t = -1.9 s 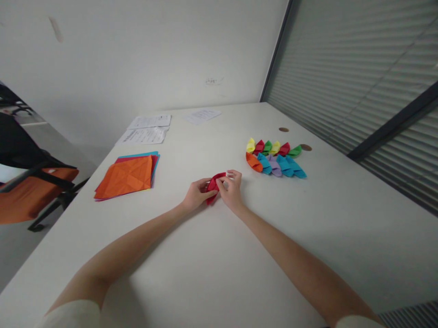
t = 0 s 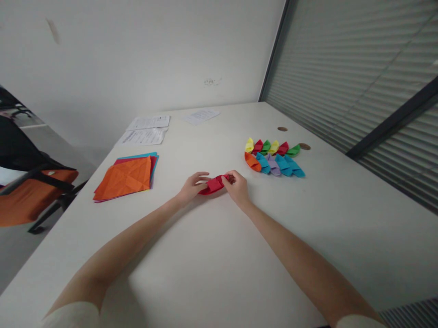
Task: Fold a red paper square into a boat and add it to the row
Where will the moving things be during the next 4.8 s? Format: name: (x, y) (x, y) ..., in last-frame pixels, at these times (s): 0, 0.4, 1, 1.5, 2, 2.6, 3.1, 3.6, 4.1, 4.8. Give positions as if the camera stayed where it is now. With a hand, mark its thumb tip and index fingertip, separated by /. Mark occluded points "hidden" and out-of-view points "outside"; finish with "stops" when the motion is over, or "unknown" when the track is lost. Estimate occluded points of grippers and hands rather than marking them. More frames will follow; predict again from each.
left hand: (209, 187)/(210, 177) (204, 189)/(208, 190) (203, 191)/(205, 189) (203, 191)/(204, 189) (204, 190)/(205, 190) (205, 185)/(206, 185) (209, 181)/(205, 184) (209, 179)/(205, 184) (210, 181)/(212, 181) (207, 178)/(202, 174)
right hand: (223, 177)/(224, 178) (224, 182)/(223, 182) (218, 189)/(217, 188) (218, 190)/(217, 188) (218, 191)/(218, 190) (219, 188)/(217, 186) (219, 180)/(217, 181) stops

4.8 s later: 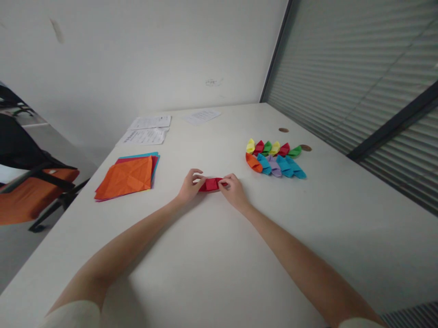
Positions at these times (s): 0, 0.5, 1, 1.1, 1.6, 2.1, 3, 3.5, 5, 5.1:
left hand: (208, 178)/(204, 174) (210, 183)/(202, 173) (208, 180)/(206, 176) (207, 179)/(205, 175) (205, 188)/(208, 188) (205, 191)/(205, 191) (205, 192)/(205, 190) (203, 193)/(205, 189) (211, 181)/(212, 181) (211, 180)/(211, 181)
right hand: (220, 183)/(217, 184) (219, 181)/(218, 184) (221, 179)/(220, 182) (221, 179)/(220, 182) (220, 185)/(219, 187) (217, 191)/(217, 190) (218, 193)/(217, 190) (218, 193)/(217, 190) (215, 182)/(217, 181) (215, 181)/(216, 181)

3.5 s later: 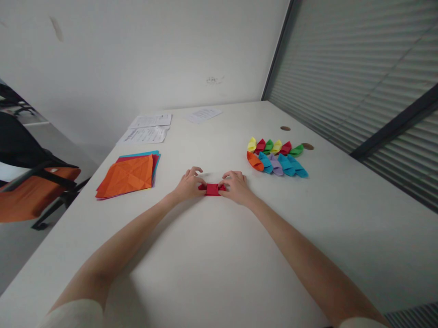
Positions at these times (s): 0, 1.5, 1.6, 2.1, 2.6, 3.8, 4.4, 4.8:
red origami paper boat: (212, 190) (214, 185) (214, 185) (215, 180) (213, 179) (215, 187) (215, 189) (217, 181)
left hand: (204, 192)/(206, 188) (212, 180)/(213, 180) (212, 179)/(212, 180) (215, 184)/(209, 171) (213, 182)/(209, 173) (220, 196)/(218, 178) (221, 201)/(220, 181) (214, 179)/(217, 183)
right hand: (219, 192)/(219, 189) (216, 181)/(218, 180) (216, 180)/(217, 180) (219, 176)/(219, 179) (215, 180)/(215, 185) (215, 179)/(216, 183) (215, 181)/(216, 184) (223, 174)/(220, 176)

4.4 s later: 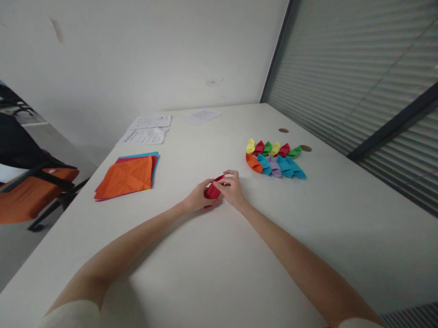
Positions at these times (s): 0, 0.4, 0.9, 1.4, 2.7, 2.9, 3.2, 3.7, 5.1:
red origami paper boat: (214, 190) (216, 183) (214, 181) (215, 179) (212, 183) stops
left hand: (219, 202)/(218, 182) (213, 180)/(216, 184) (210, 180)/(214, 184) (210, 180)/(215, 184) (208, 178)/(209, 179) (208, 179)/(209, 180) (208, 180)/(209, 180) (205, 182)/(208, 181) (206, 184)/(210, 182)
right hand: (214, 182)/(214, 185) (222, 176)/(219, 177) (221, 177)/(219, 177) (213, 188)/(215, 174) (220, 183)/(219, 172) (218, 183)/(218, 173) (219, 182)/(217, 175) (220, 180)/(220, 178) (220, 181)/(218, 183)

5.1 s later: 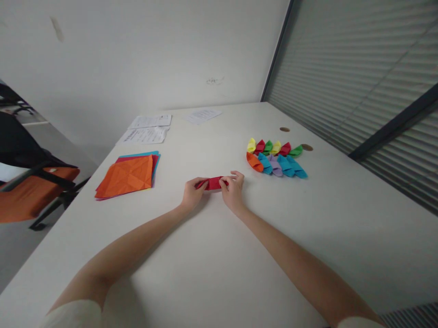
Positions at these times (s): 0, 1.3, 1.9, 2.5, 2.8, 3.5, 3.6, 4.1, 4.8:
right hand: (221, 181)/(219, 182) (224, 179)/(221, 181) (225, 179)/(225, 170) (224, 183)/(222, 183) (219, 188)/(218, 188) (219, 189)/(217, 186) (219, 188)/(218, 185) (222, 185)/(219, 183) (214, 193)/(216, 190)

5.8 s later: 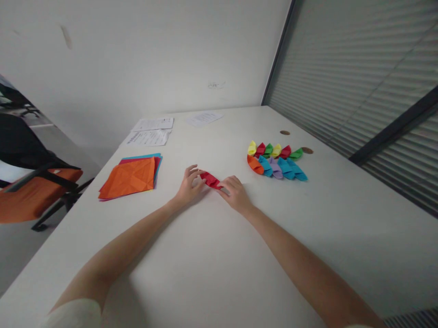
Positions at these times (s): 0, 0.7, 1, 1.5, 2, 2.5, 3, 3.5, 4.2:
red origami paper boat: (211, 180) (215, 182) (215, 182) (215, 182) (214, 182) (212, 185) (212, 192) (212, 190) (210, 184)
left hand: (205, 180)/(205, 171) (215, 187)/(209, 168) (215, 188)/(209, 169) (214, 189)/(209, 170) (214, 189)/(210, 172) (212, 182)/(213, 182) (214, 183)/(215, 188) (213, 182)/(214, 187) (209, 177)/(204, 175)
right hand: (216, 189)/(215, 189) (215, 184)/(215, 182) (216, 184)/(215, 184) (216, 185)/(215, 184) (216, 186)/(214, 184) (215, 188)/(215, 178) (217, 185)/(214, 187) (217, 183)/(216, 182) (216, 189)/(215, 190)

